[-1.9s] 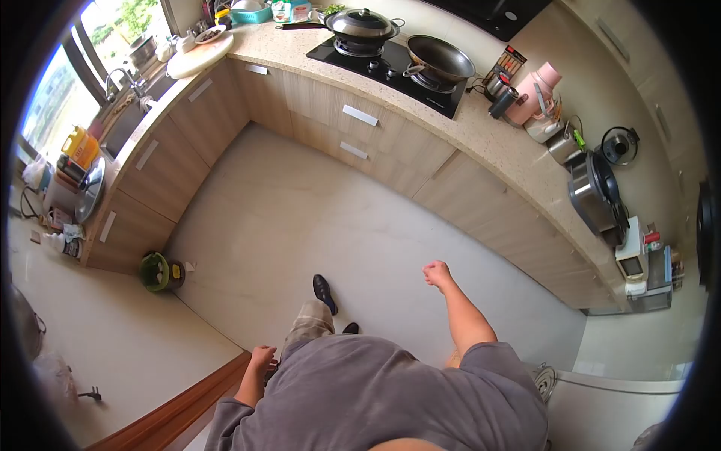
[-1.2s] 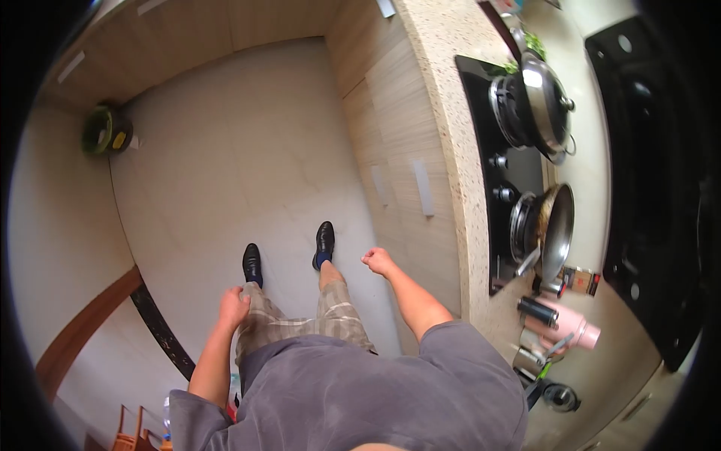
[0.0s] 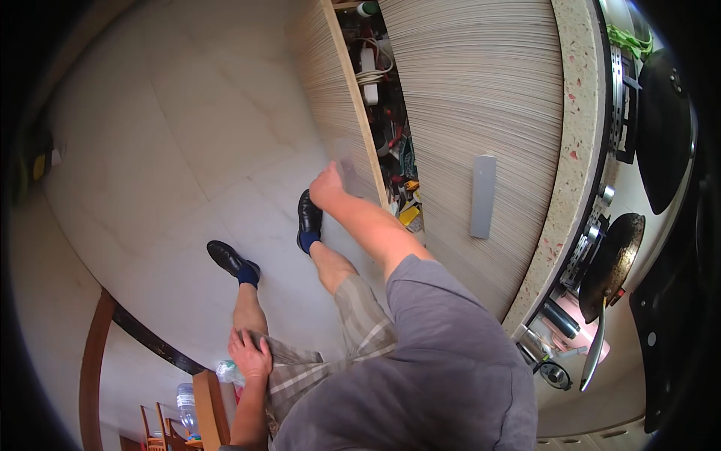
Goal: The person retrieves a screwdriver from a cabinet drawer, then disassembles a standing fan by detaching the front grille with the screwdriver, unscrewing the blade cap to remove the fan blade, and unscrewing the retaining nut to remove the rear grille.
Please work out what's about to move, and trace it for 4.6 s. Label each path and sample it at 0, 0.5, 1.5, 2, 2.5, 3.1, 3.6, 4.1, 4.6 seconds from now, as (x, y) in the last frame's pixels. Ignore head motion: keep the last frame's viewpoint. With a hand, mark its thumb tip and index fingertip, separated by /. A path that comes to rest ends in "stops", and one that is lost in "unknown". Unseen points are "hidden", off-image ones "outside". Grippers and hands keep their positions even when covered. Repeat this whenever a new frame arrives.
wooden tool drawer: (366, 130) (361, 160) (361, 160) (361, 160) (361, 160) (361, 160) hidden hidden hidden
dark-handled screwdriver: hidden hidden (363, 186) (404, 264) (401, 271) (297, 389) outside (152, 435) (120, 446)
left hand: (261, 342)/(243, 330) (261, 338)/(244, 327) (262, 341)/(246, 329) (255, 356)/(235, 346) (233, 391)/(217, 388) unknown
right hand: (319, 191)/(321, 184) (359, 233)/(363, 225) (359, 190)/(368, 189) (398, 276)/(409, 264) (397, 290)/(408, 264) (276, 395)/(282, 384) outside/(193, 449) (149, 435)/(146, 435) (116, 446)/(116, 446)

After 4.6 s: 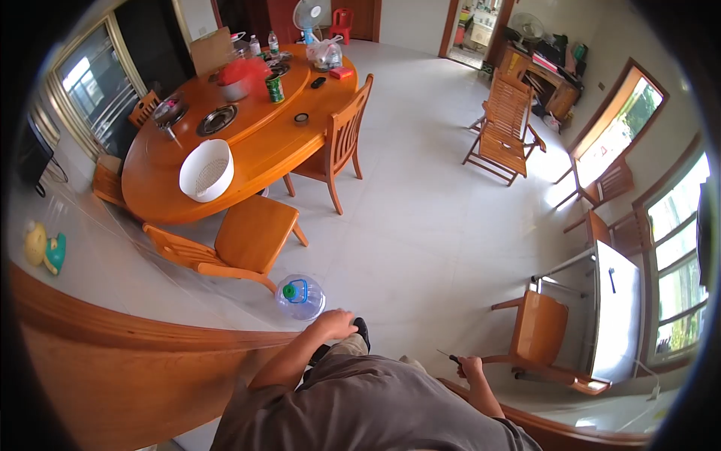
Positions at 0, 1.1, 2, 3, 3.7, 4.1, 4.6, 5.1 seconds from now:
dark-handled screwdriver: (453, 359) (505, 209) (481, 96) (439, 52) (394, 35) (370, 32) (326, 27) (301, 15)
left hand: (356, 330)/(349, 319) (414, 170)/(404, 174) (416, 74)/(410, 78) (393, 45)/(391, 49) (381, 24)/(383, 28) (371, 21)/(371, 23) (354, 27)/(356, 29) (346, 26)/(347, 27)
right hand: (460, 359)/(461, 366) (508, 211)/(509, 213) (479, 99)/(481, 100) (438, 54)/(440, 55) (395, 36)/(397, 37) (373, 33)/(374, 33) (329, 27)/(329, 29) (304, 15)/(302, 17)

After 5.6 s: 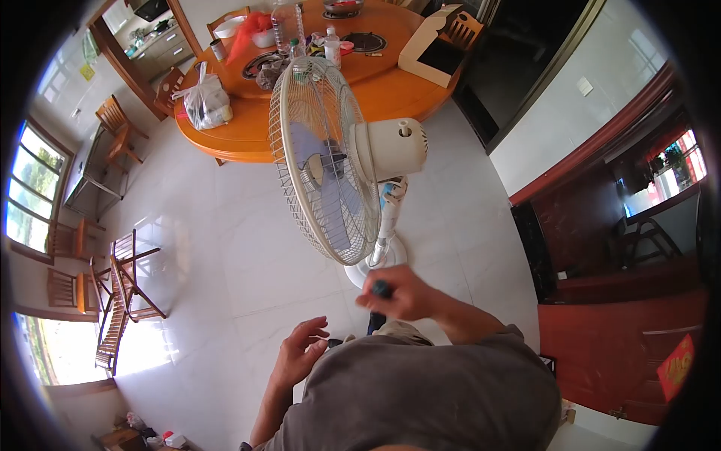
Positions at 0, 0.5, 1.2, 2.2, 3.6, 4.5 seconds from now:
dark-handled screwdriver: (382, 290) (283, 366) (353, 445) (294, 433) (128, 371) (113, 364)
white and blue standing fan: (383, 189) (383, 189) (385, 200) (299, 232) (103, 268) (127, 254)
left hand: (327, 341)/(322, 320) (260, 347)/(287, 350) (332, 439)/(347, 437) (278, 425)/(289, 425) (121, 365)/(125, 365) (108, 362)/(110, 363)
right hand: (364, 303)/(377, 297) (349, 346)/(348, 326) (390, 203)/(385, 175) (271, 237)/(265, 215) (80, 271)/(78, 261) (131, 313)/(137, 309)

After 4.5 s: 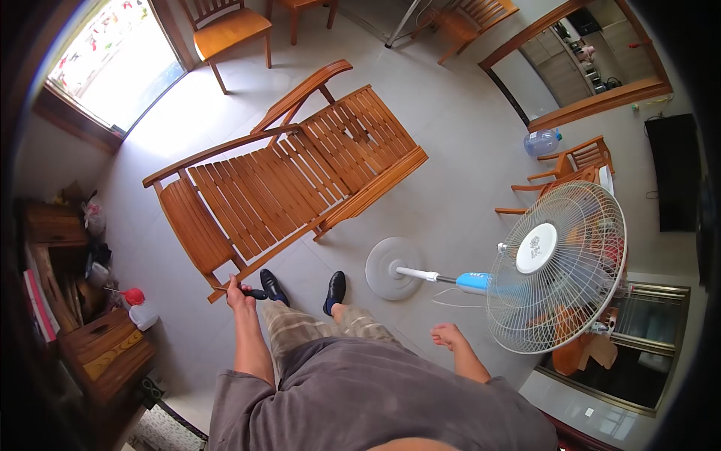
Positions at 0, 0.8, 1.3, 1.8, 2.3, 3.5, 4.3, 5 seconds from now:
dark-handled screwdriver: (247, 293) (116, 201) (143, 224) (196, 238) (313, 262) (452, 191) (417, 252) (410, 255)
white and blue standing fan: (479, 283) (479, 283) (479, 283) (479, 283) (479, 283) (479, 283) (479, 283) (506, 274)
slatted wooden lounge chair: (293, 180) (239, 160) (241, 162) (241, 162) (241, 162) (241, 162) hidden hidden
left hand: (229, 273)/(234, 281) (111, 180)/(111, 186) (137, 204)/(140, 207) (271, 310)/(267, 306) (340, 275)/(341, 282) (464, 194)/(459, 199) (470, 241)/(482, 235) (482, 281)/(499, 271)
right hand: (430, 332)/(434, 329) (351, 314)/(359, 311) (343, 294)/(350, 291) (364, 309)/(371, 303) (423, 326)/(414, 324) (451, 196)/(450, 200) (415, 251)/(410, 248) (407, 251)/(401, 249)

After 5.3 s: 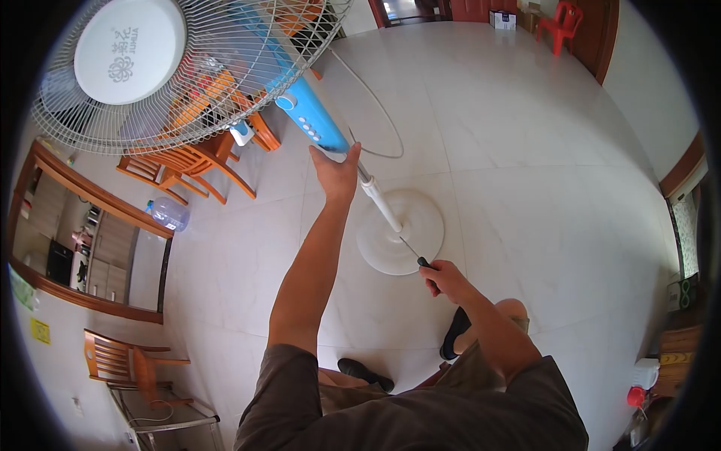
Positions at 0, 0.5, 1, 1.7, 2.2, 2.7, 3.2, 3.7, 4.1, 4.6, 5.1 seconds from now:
dark-handled screwdriver: (420, 260) (417, 263) (415, 266) (419, 267) (415, 308) (415, 278) (407, 282) (407, 292) (410, 297) (411, 302) (416, 309)
white and blue standing fan: (310, 113) (304, 105) (301, 106) (277, 114) (194, 166) (190, 181) (182, 181) (180, 186) (191, 198) (226, 158) (261, 80)
left hand: (361, 145)/(318, 145) (353, 122)/(309, 133) (349, 123)/(305, 136) (338, 141)/(309, 132) (276, 204)/(267, 179) (276, 206)/(268, 182) (277, 205)/(266, 186) (280, 199)/(253, 191) (264, 193)/(237, 198) (280, 186)/(272, 176) (303, 143)/(278, 135)
right hand: (422, 270)/(426, 278) (418, 271)/(423, 280) (416, 275)/(421, 282) (420, 277)/(428, 284) (421, 316)/(431, 314) (423, 283)/(433, 280) (415, 290)/(423, 284) (414, 300)/(423, 295) (416, 306)/(426, 299) (420, 311)/(429, 305) (423, 317)/(436, 313)

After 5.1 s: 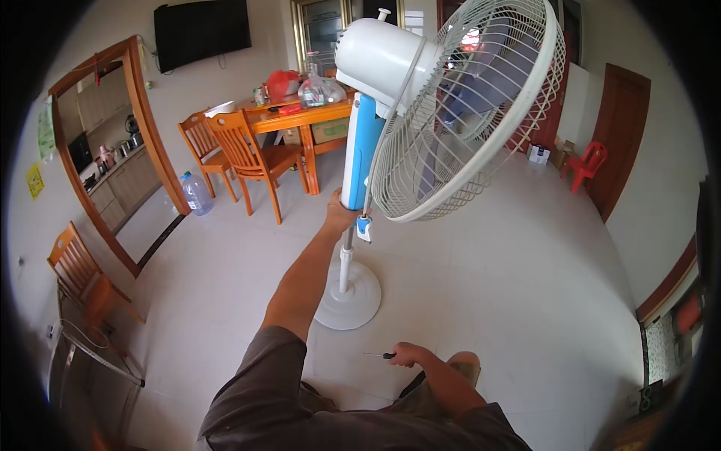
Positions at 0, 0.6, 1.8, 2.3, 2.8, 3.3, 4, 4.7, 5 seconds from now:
dark-handled screwdriver: (386, 355) (385, 355) (399, 260) (377, 242) (369, 234) (371, 238) (381, 241) (433, 123) (430, 106)
white and blue standing fan: (363, 152) (396, 148) (282, 179) (292, 171) (291, 160) stops
left hand: (369, 206)/(352, 191) (389, 207)/(364, 190) (310, 217)/(294, 212) (317, 218)/(304, 222) (312, 188)/(330, 192) (321, 173)/(326, 176) (321, 172)/(325, 176) (377, 179)/(366, 161) (379, 159)/(374, 150)
right hand: (390, 363)/(400, 363) (390, 361)/(400, 361) (407, 274)/(400, 272) (383, 254)/(378, 257) (375, 243)/(370, 246) (378, 248)/(373, 251) (386, 252)/(383, 253) (394, 127)/(411, 129) (391, 115)/(409, 121)

